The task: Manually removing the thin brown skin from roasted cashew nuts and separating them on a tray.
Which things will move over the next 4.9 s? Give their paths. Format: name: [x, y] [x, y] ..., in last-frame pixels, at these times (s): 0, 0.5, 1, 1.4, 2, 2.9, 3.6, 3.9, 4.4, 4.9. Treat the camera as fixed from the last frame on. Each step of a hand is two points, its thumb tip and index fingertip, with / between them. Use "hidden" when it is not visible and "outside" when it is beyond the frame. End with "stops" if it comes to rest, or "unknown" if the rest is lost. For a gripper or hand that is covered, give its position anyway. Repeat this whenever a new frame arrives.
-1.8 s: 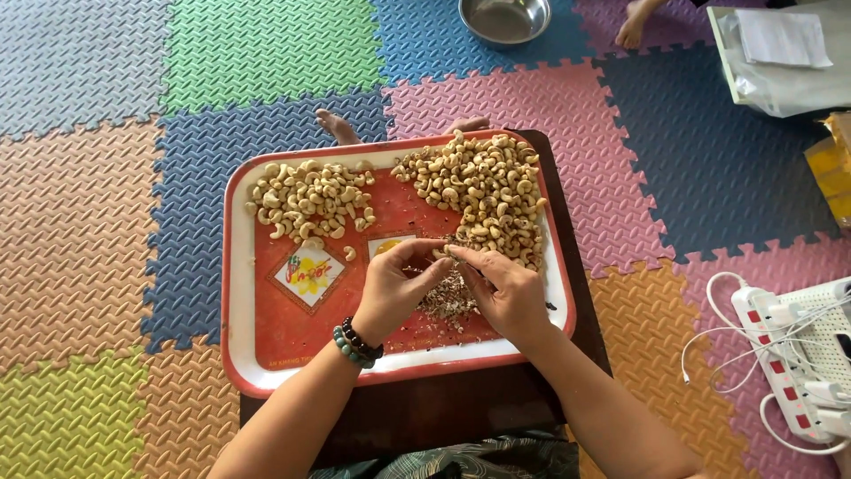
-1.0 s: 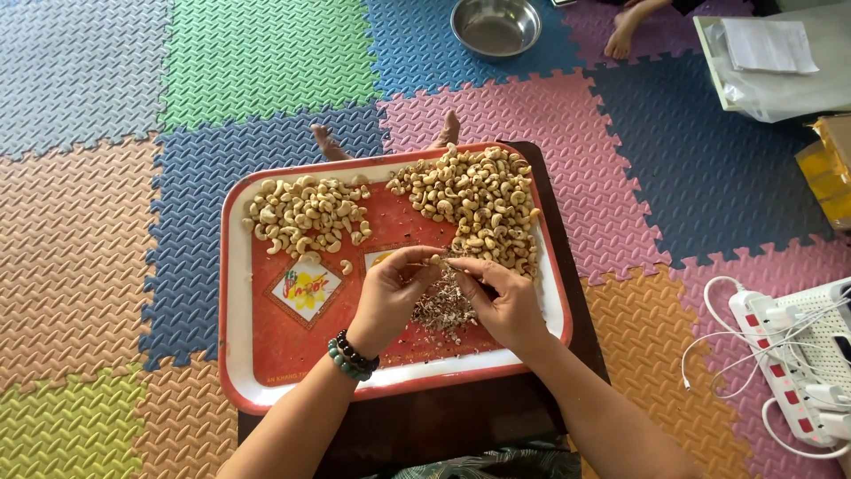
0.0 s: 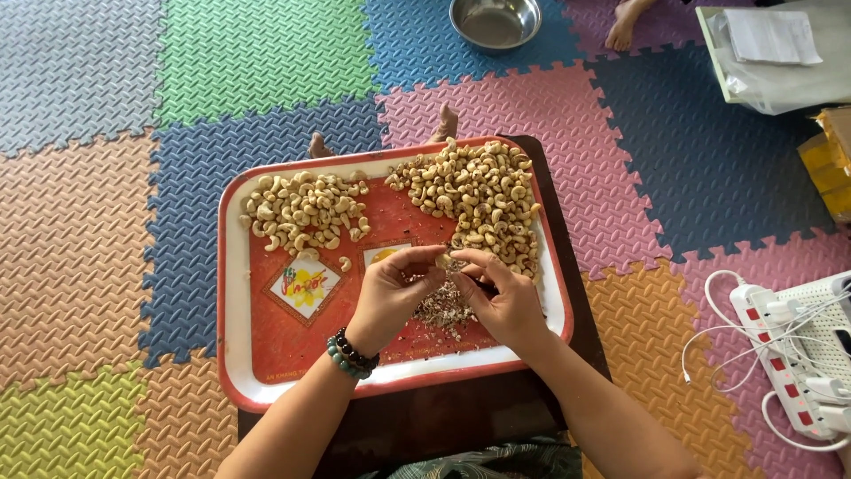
small dark-handled peeling knife: [484, 281] [483, 282] [483, 284] [488, 279] [507, 253] [498, 268] [483, 273] [486, 276] stops
cashew nut: hidden hidden hidden hidden hidden [450, 249] [451, 259] [441, 252] [444, 260] [447, 266]
left hand: [443, 275]/[439, 248] [445, 278]/[444, 253] [445, 275]/[438, 257] [424, 251]/[438, 260] [399, 232]/[384, 200] [435, 266]/[441, 247] [440, 268]/[444, 251] [435, 263]/[437, 249] [437, 265]/[442, 254] [439, 270]/[444, 258]
right hand: [455, 277]/[454, 256] [454, 282]/[454, 258] [457, 273]/[445, 258] [459, 270]/[451, 251] [487, 251]/[496, 212] [460, 253]/[452, 213] [453, 274]/[462, 231] [465, 270]/[454, 243] [456, 271]/[446, 255] [457, 272]/[448, 259]

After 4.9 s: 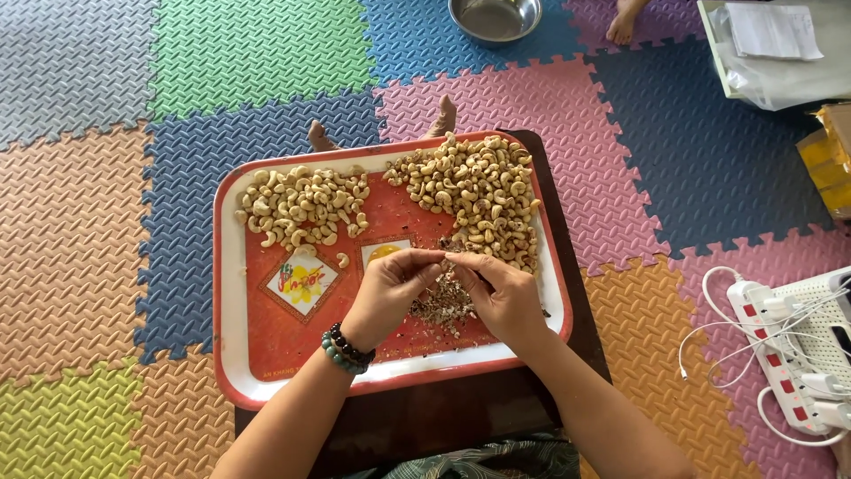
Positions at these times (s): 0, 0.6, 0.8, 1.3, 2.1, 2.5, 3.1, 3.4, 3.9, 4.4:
left hand: [436, 267]/[442, 256] [436, 267]/[442, 255] [435, 267]/[441, 255] [436, 268]/[433, 239] [441, 268]/[440, 244] [444, 269]/[438, 246] [448, 275]/[444, 253] stops

